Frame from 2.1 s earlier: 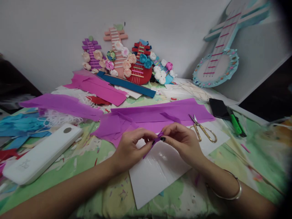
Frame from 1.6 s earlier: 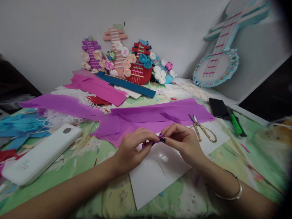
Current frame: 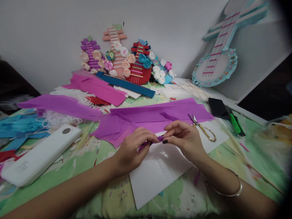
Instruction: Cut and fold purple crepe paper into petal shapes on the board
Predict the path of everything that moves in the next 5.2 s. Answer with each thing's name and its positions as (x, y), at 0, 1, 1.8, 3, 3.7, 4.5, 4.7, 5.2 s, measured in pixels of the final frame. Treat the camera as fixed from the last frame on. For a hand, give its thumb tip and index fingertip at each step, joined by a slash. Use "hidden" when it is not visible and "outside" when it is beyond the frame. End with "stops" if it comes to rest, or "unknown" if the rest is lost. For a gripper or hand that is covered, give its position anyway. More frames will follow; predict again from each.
folded purple crepe paper strip: (154, 141) (154, 140) (155, 134) (151, 138) (155, 132) (152, 129) (153, 132) (154, 133)
small folded purple crepe piece: (169, 116) (169, 116) (169, 116) (169, 116) (169, 116) (154, 120) (153, 126) (154, 132)
left hand: (149, 142)/(160, 143) (149, 142)/(152, 131) (152, 137)/(149, 136) (155, 143)/(152, 128) (145, 134)/(149, 130) (142, 126)/(140, 124) (144, 129)/(142, 126) (147, 136)/(147, 136)
right hand: (163, 139)/(166, 131) (160, 140)/(159, 137) (162, 136)/(162, 136) (158, 140)/(158, 141) (166, 132)/(164, 130) (169, 128)/(167, 129) (165, 134)/(161, 135) (162, 138)/(162, 139)

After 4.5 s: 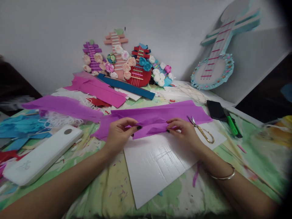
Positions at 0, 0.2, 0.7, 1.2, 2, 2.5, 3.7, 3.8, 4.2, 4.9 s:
folded purple crepe paper strip: (151, 130) (153, 134) (154, 134) (153, 138) (154, 141) (153, 143) (152, 138) stops
small folded purple crepe piece: (154, 122) (153, 127) (154, 133) hidden hidden hidden hidden hidden hidden hidden
left hand: (142, 127)/(140, 125) (145, 130)/(143, 127) (147, 137)/(147, 137) (144, 136)/(145, 139) (148, 143)/(150, 142) (149, 144)/(151, 143) (146, 138)/(149, 138) (145, 138)/(148, 138) (146, 138)/(149, 138) (148, 138)/(153, 137)
right hand: (169, 130)/(166, 130) (164, 135)/(161, 136) (162, 139)/(162, 140) (164, 139)/(163, 141) (163, 141)/(158, 140) (162, 143)/(159, 142) (160, 137)/(154, 137) stops

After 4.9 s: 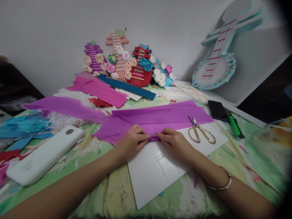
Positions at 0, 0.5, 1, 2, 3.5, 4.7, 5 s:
folded purple crepe paper strip: (154, 138) (154, 140) (154, 140) (154, 130) (154, 134) (174, 118) (177, 118)
left hand: (149, 139)/(154, 137) (150, 140)/(154, 138) (151, 140)/(154, 137) (150, 134)/(145, 127) (150, 139)/(146, 129) (111, 116)/(108, 111) (107, 116)/(109, 114)
right hand: (160, 138)/(154, 136) (160, 139)/(155, 139) (159, 140)/(155, 141) (162, 132)/(155, 128) (162, 135)/(156, 132) (179, 119)/(177, 116) (181, 118)/(180, 111)

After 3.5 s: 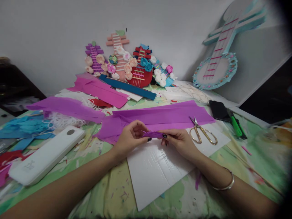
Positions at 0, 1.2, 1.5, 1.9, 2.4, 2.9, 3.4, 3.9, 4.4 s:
folded purple crepe paper strip: (154, 134) (175, 118) (178, 119) stops
purple crepe paper square: (115, 128) (115, 127) (115, 127) (146, 119) (154, 134) (154, 138) (154, 139) stops
left hand: (151, 139)/(147, 130) (111, 117)/(109, 112) (108, 117)/(110, 114) (143, 127)/(145, 129) (154, 145)/(156, 147) (149, 148)/(152, 152) (147, 148)/(151, 153) (150, 144)/(152, 144) (151, 145)/(152, 147)
right hand: (163, 136)/(156, 132) (180, 120)/(177, 116) (181, 119)/(180, 111) (168, 134)/(169, 113) (164, 149)/(160, 147) (167, 150)/(162, 152) (165, 146)/(158, 150) (159, 145)/(155, 142) (158, 146)/(157, 146)

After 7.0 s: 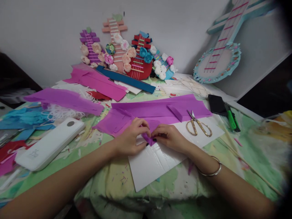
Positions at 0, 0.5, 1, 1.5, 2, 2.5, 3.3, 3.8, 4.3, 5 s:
left hand: (147, 143)/(151, 141) (150, 160)/(155, 144) (151, 161)/(156, 143) (152, 167)/(154, 149) (148, 170)/(152, 150) (152, 170)/(157, 144) (151, 170)/(157, 145) (147, 150)/(151, 143) (146, 137)/(149, 133) (146, 137)/(150, 135)
right hand: (156, 138)/(151, 139) (156, 138)/(152, 136) (156, 137)/(152, 136) (156, 138)/(152, 136) (155, 137)/(152, 136) (156, 137)/(152, 136) (160, 134)/(160, 130) (160, 143)/(153, 147) stops

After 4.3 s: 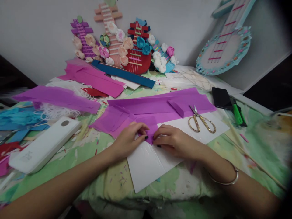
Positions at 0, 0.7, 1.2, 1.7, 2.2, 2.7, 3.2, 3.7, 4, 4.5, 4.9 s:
left hand: (145, 135)/(149, 131) (145, 135)/(149, 133) (145, 135)/(149, 133) (145, 135)/(149, 133) (146, 138)/(149, 132) (140, 133)/(146, 125) (137, 132)/(144, 132) (145, 140)/(147, 138) (146, 134)/(143, 138) (152, 138)/(152, 131) (146, 137)/(146, 139)
right hand: (162, 143)/(152, 148) (161, 143)/(152, 148) (161, 143)/(152, 147) (161, 143)/(150, 144) (158, 147)/(149, 148) (158, 148)/(150, 149) (159, 147)/(154, 147) (165, 128)/(159, 127) (161, 133)/(155, 126) (160, 127)/(157, 129) (160, 133)/(157, 136)

